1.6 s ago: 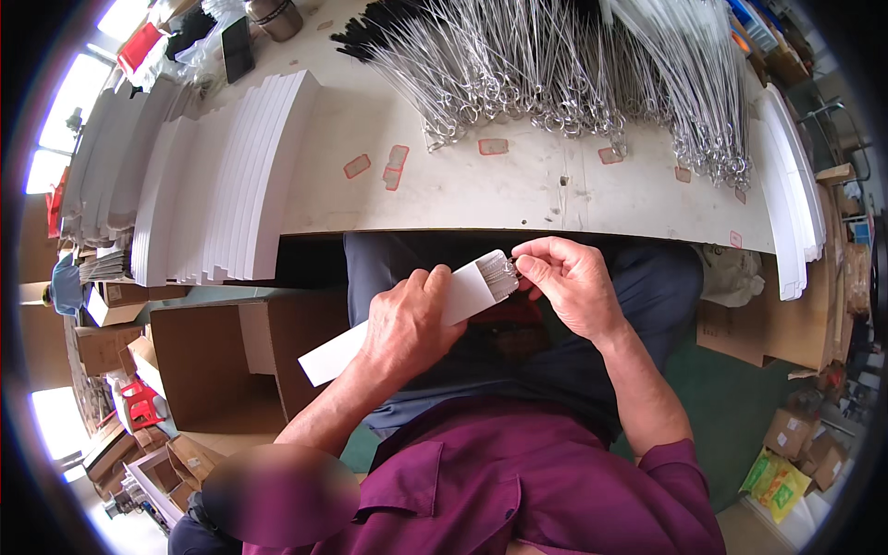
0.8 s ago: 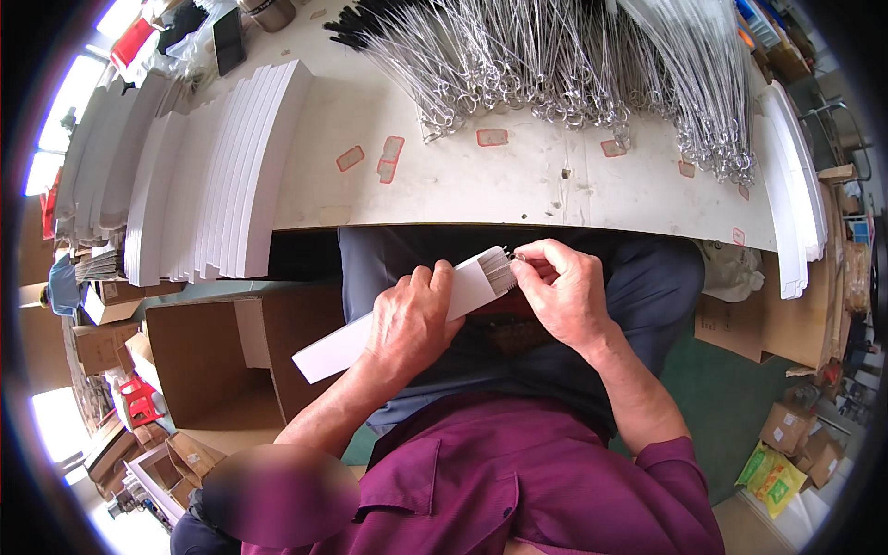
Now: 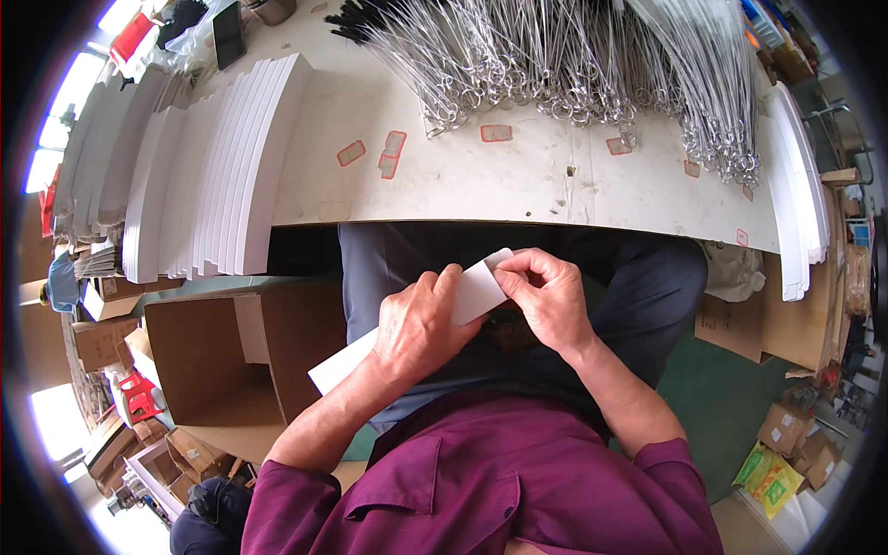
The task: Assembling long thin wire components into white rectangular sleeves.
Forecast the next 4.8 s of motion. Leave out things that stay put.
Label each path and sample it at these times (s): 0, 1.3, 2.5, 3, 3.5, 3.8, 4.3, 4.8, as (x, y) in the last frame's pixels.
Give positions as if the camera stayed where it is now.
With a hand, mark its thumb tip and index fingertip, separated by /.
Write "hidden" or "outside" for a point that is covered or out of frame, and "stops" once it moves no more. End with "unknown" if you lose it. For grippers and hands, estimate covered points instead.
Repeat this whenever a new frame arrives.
long white cardboard sleeve box: (416, 319) (434, 326) (435, 329) (430, 328) (431, 328) (432, 329) (429, 327) (422, 323)
left hand: (473, 314)/(455, 271) (483, 323)/(480, 267) (485, 319)/(469, 278) (484, 322)/(470, 283) (486, 325)/(472, 284) (486, 323)/(467, 280) (477, 320)/(462, 279) (464, 334)/(440, 293)
right hand: (497, 274)/(498, 271) (501, 285)/(496, 270) (481, 290)/(483, 288) (489, 286)/(493, 293) (493, 284)/(498, 297) (487, 296)/(488, 289) (467, 317)/(473, 275) (498, 276)/(491, 248)

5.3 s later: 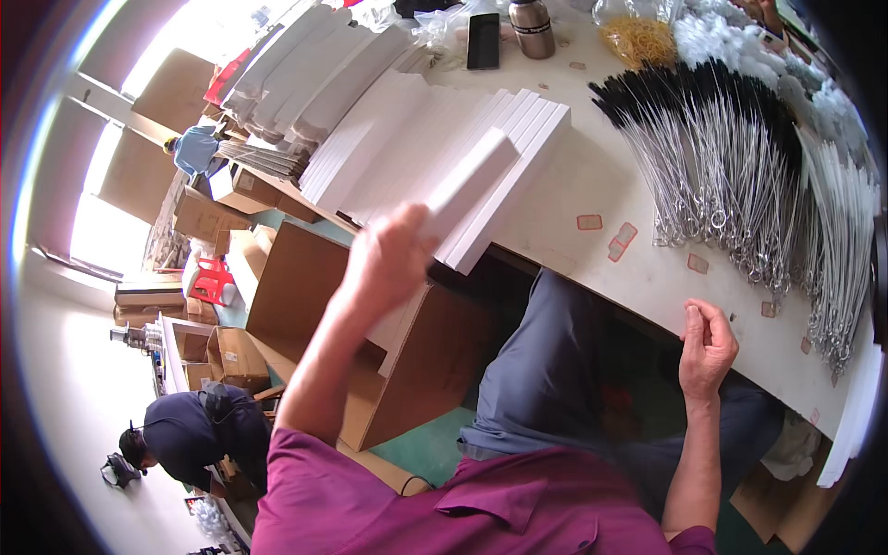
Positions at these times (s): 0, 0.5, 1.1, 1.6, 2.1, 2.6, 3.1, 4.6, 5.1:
long white cardboard sleeve box: (447, 198) (361, 128) (448, 134) stops
long white cardboard sleeve box: hidden hidden hidden (858, 392) (857, 387) (856, 389) (849, 299) (648, 282) (656, 286)
left hand: (432, 240)/(422, 219) (377, 140)/(366, 130) (589, 221)/(586, 193) (606, 217)/(601, 192) (592, 214)/(594, 192) (596, 215)/(598, 196) (614, 232)/(618, 215) (683, 320)/(717, 287) (691, 318)/(718, 293)
right hand: (691, 310)/(689, 306) (686, 310)/(687, 310) (694, 331)/(695, 330) (822, 440)/(836, 437) unknown

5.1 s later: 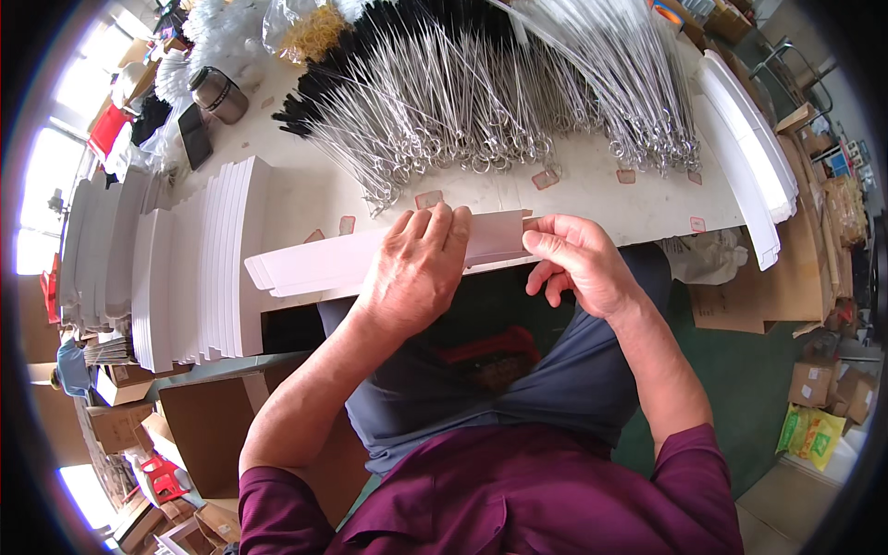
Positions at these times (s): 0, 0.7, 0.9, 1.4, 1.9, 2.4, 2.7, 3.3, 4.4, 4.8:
long white cardboard sleeve box: (393, 254) (405, 264) (418, 265) (431, 257) (428, 256) (431, 244) (429, 238) (432, 252) (443, 265) (423, 343)
left hand: (454, 252)/(462, 212) (461, 268)/(463, 220) (475, 276)/(471, 223) (454, 282)/(443, 224) (452, 279)/(438, 224) (428, 278)/(410, 220) (421, 271)/(402, 214) (438, 286)/(414, 233) (353, 311)/(340, 267) (423, 373)/(408, 326)
right hand: (528, 234)/(517, 235) (511, 266)/(514, 206) (497, 272)/(485, 218) (485, 274)/(478, 216) (479, 269)/(469, 216) (488, 263)/(477, 213) (487, 252)/(476, 203) (486, 276)/(474, 217) (532, 270)/(539, 209) (517, 298)/(489, 279)

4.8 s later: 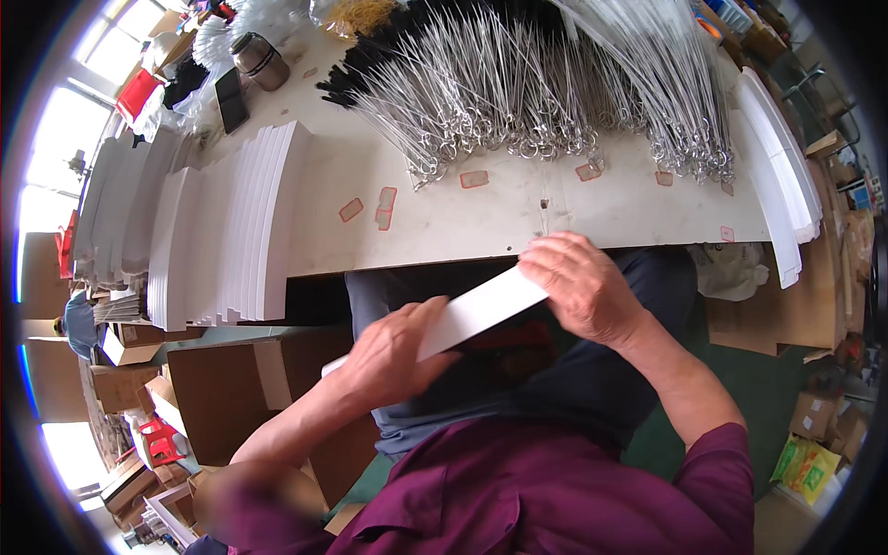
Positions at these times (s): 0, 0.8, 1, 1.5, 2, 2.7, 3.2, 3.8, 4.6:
long white cardboard sleeve box: (455, 319) (448, 343) (448, 351) (444, 357) (441, 356) (436, 356) (434, 354) (438, 350) (433, 369)
left hand: (450, 352)/(440, 303) (492, 346)/(462, 301) (497, 345)/(474, 291) (493, 347)/(484, 301) (494, 344)/(477, 295) (495, 349)/(472, 321) (490, 350)/(475, 323) (482, 346)/(469, 307) (472, 349)/(460, 308)
right hand: (551, 284)/(526, 262) (502, 315)/(500, 302) (499, 323)/(497, 323) (489, 337)/(491, 332) (491, 330)/(495, 300) (497, 319)/(499, 322) (495, 316)/(501, 328) (475, 345)/(480, 303) (471, 346)/(463, 318)

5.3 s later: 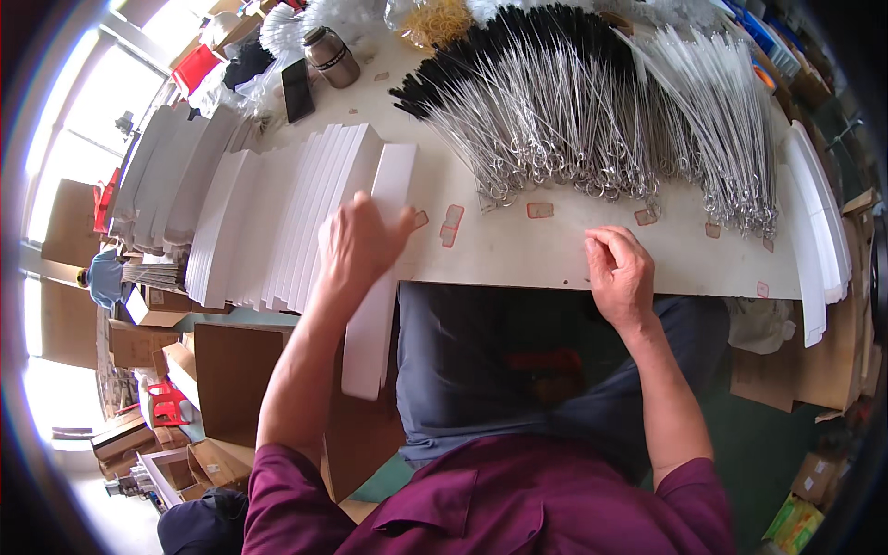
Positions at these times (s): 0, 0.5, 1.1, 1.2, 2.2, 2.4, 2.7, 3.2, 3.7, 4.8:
long white cardboard sleeve box: (377, 264) (380, 226) stops
bunch of black-tipped wire brushes: hidden (448, 152) (444, 152) (444, 152) (427, 89) (430, 76) (410, 62) outside (676, 209) (745, 253)
left hand: (407, 215)/(372, 216) (473, 207)/(473, 197) (504, 204)/(494, 199) (503, 205)/(494, 201) (464, 108)/(457, 114) (434, 58)/(439, 69) (379, 1)/(398, 10) outside (597, 324)/(586, 324) (707, 214)/(698, 216)
right hand: (592, 244)/(593, 235) (591, 248)/(592, 242) (588, 251)/(591, 245) (588, 251)/(591, 245) (581, 245)/(582, 238) (511, 220)/(511, 193) (474, 191)/(484, 144) (465, 184)/(481, 149) (697, 173)/(637, 148) (749, 234)/(730, 226)

